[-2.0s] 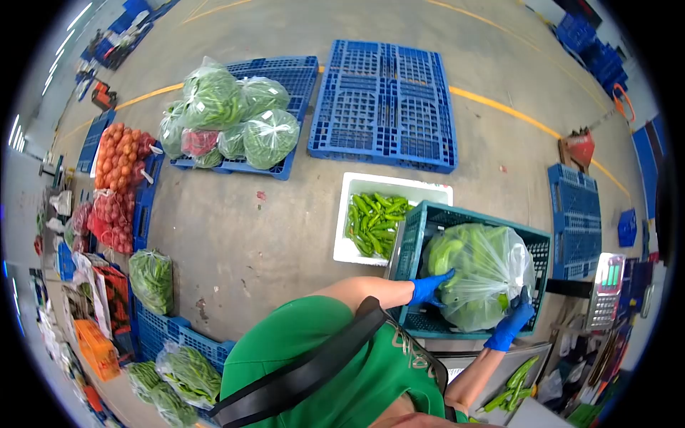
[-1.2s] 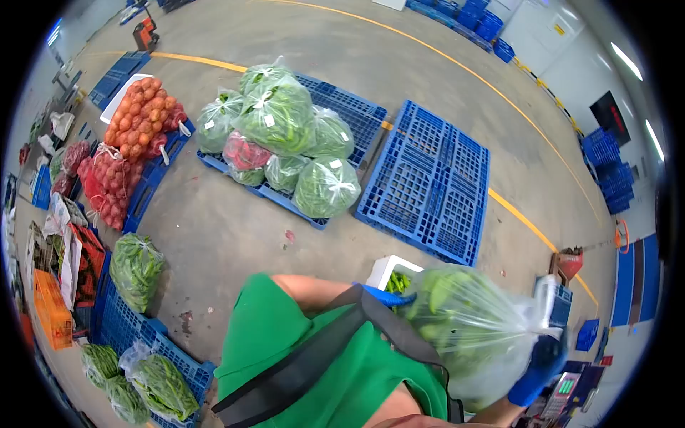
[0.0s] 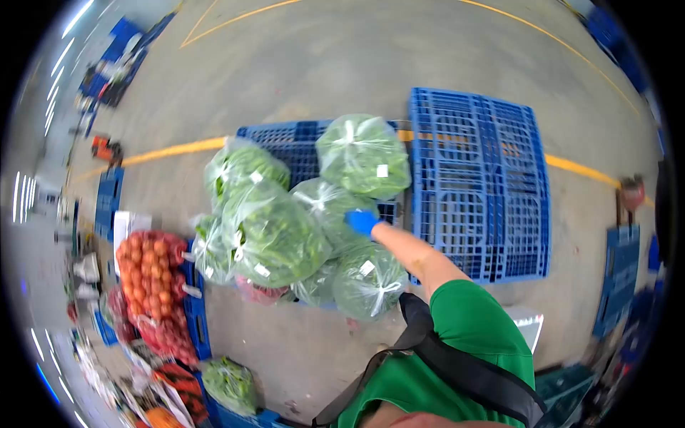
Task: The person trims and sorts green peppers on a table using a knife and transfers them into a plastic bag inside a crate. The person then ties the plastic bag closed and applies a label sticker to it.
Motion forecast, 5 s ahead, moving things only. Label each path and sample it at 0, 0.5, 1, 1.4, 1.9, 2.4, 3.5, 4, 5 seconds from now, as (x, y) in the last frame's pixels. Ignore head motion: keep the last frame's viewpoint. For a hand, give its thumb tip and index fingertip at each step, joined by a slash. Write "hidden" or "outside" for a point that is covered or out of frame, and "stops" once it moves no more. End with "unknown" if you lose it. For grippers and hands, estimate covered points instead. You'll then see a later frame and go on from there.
left hand: (288, 370)/(292, 366) (370, 314)/(371, 308) outside outside outside outside outside outside outside
right hand: (347, 224)/(349, 223) (471, 405)/(470, 405) outside outside outside outside outside outside outside

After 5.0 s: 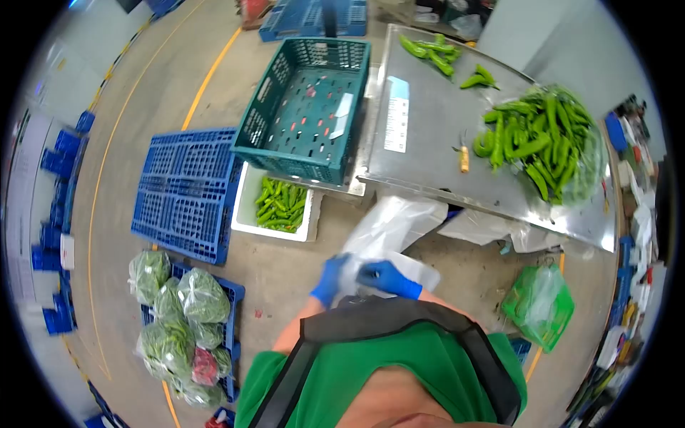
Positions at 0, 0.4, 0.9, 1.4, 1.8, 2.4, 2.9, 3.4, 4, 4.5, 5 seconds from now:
translucent white plastic bag: (383, 241) (203, 314) (217, 162) (459, 64) (466, 30) (434, 107) (434, 107) (434, 107) (434, 107) (457, 112) (444, 105)
knife with a wooden handle: (463, 152) (463, 152) (478, 168) (484, 178) stops
left hand: (347, 260)/(350, 259) (200, 315)/(200, 309) (227, 239)/(212, 199) outside (447, 106)/(443, 92) (338, 237)/(328, 209) (319, 383)/(323, 386) (256, 368)/(259, 370) (250, 310)/(248, 305) (514, 135)/(516, 131) (465, 65)/(482, 51)
right hand: (358, 281)/(356, 275) (437, 201)/(438, 200) (482, 176)/(485, 168) (532, 50)/(521, 31) (542, 53)/(539, 46) (491, 64)/(487, 38) (222, 272)/(209, 274) (189, 286)/(184, 287) (395, 281)/(395, 273) (498, 143)/(511, 136) (526, 140)/(519, 125)

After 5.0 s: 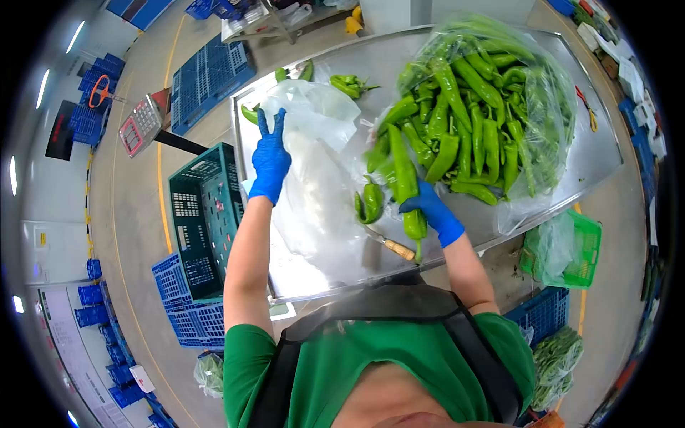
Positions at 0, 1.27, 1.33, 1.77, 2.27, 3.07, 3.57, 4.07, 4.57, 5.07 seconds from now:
translucent white plastic bag: (312, 171) (287, 160) (287, 160) (283, 156) (283, 160) (283, 160) (283, 160) (283, 160) (284, 173) (284, 179)
pair of long green peppers: (408, 187) (277, 154) (277, 154) (277, 154) (277, 154) (277, 154) (277, 154) hidden hidden hidden
small handful of green peppers: hidden (377, 181) (384, 174) (299, 186) (282, 160) (282, 160) (282, 160) (282, 160) hidden hidden
bunch of green peppers: hidden hidden hidden hidden hidden (458, 158) (418, 183) (325, 197) (290, 169) (290, 169)
left hand: (276, 152)/(283, 109) (290, 236)/(258, 221) (290, 240)/(255, 224) (289, 244)/(262, 224) (347, 224)/(322, 206) (448, 163)/(427, 137) (412, 190)/(413, 181) (300, 186)/(305, 179) (327, 201)/(295, 188) (413, 135)/(406, 99)
right hand: (398, 206)/(390, 172) (380, 157)/(373, 157) (382, 156)/(376, 157) (309, 165)/(293, 160) (460, 156)/(490, 119) (460, 217)/(490, 188) (431, 205)/(448, 174) (330, 191)/(313, 163) (440, 132)/(454, 106) (465, 162)/(480, 123)

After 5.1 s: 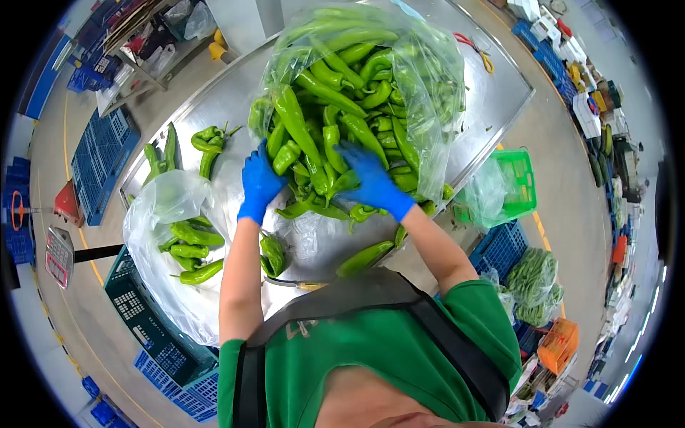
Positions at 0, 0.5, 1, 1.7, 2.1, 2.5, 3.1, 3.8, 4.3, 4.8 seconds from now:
translucent white plastic bag: (180, 255) (180, 255) (180, 255) (180, 255) (180, 255) (180, 255) (180, 255) (180, 255) (180, 255) (197, 264)
knife with a wooden handle: (301, 285) (301, 285) (301, 285) (301, 285) (301, 285) (301, 285) (297, 282) (292, 279) (329, 270) (308, 272)
handful of green peppers: (291, 150) (262, 232) (268, 276) (272, 245) (247, 268) (194, 302) (200, 280) stops
single green pepper: hidden (395, 154) (242, 173) (217, 104) stops
few green peppers: hidden (343, 251) (343, 251) (337, 253) (281, 243) (224, 251) (190, 237) stops
curled green pepper: hidden hidden hidden hidden hidden hidden (249, 278) (274, 283) (203, 322) (205, 294)
left hand: (284, 175)/(263, 141) (264, 253)/(273, 222) (281, 291)/(281, 273) (283, 261)/(257, 249) (264, 283)/(253, 264) (203, 296)/(203, 285) (263, 288)/(250, 273) (285, 299)/(259, 283) (223, 317)/(210, 304) (201, 324)/(186, 327)
right hand: (343, 188)/(344, 144) (396, 172)/(387, 156) (225, 178)/(224, 171) (331, 262)/(320, 246) (271, 264)/(264, 251) (211, 277)/(203, 258) (262, 309)/(248, 285) (305, 297)/(290, 292) (317, 278)/(312, 272) (298, 215)/(286, 206)

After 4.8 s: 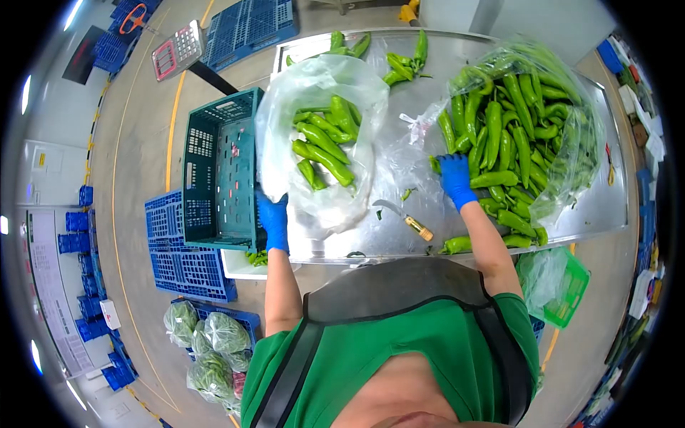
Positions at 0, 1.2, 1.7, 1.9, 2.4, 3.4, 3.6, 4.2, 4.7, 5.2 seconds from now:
translucent white plastic bag: (321, 144) (329, 125) stops
short green pepper: (441, 164) (374, 130) stops
handful of long green peppers: hidden hidden (473, 210) (488, 185) (440, 199) (325, 152) stops
handful of green peppers: hidden (519, 234) (509, 229) (507, 222) (524, 234) (456, 207) (443, 201) (380, 165) (333, 114) hidden
left hand: (285, 192)/(266, 185) (416, 219)/(412, 210) (482, 226)/(486, 202) (489, 194)/(503, 170) (464, 205)/(465, 200) (386, 164)/(382, 142) (393, 167)/(389, 149) (358, 179)/(361, 170) (450, 156)/(440, 143) (465, 132)/(462, 120)
right hand: (443, 169)/(439, 156) (530, 244)/(538, 223) (505, 249)/(512, 224) (506, 242)/(512, 220) (502, 237)/(505, 222) (455, 223)/(473, 185) (436, 223)/(460, 188) (388, 179)/(385, 148) (486, 144)/(511, 128) (485, 147)/(499, 131)

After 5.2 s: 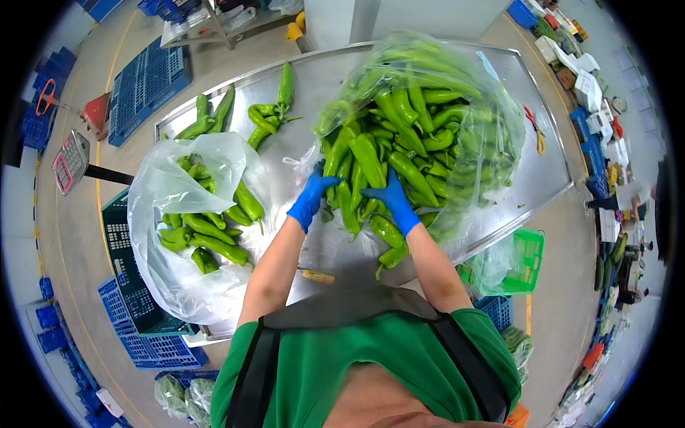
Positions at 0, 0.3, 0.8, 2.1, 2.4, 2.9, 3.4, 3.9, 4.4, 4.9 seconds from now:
large bunch of green peppers: (355, 173) (351, 198) (293, 239) (191, 208) (191, 208) (191, 208) (191, 208) (191, 208) hidden hidden
bunch of green peppers: hidden hidden hidden (373, 237) (394, 239) (390, 231) (398, 247) (289, 284) (196, 243) (203, 246)
left hand: (339, 180)/(336, 163) (335, 229)/(342, 210) (275, 285)/(279, 253) (348, 253)/(347, 236) (348, 255)/(340, 233) (348, 234)/(342, 214) (367, 242)/(375, 242) (264, 298)/(276, 277) (183, 251)/(185, 236) (241, 284)/(220, 266)
right hand: (362, 192)/(381, 162) (358, 224)/(371, 191) (319, 273)/(305, 245) (355, 226)/(349, 204) (463, 243)/(466, 216) (439, 234)/(439, 208) (408, 260)/(411, 250) (323, 294)/(314, 249) (198, 250)/(198, 218) (223, 283)/(212, 268)

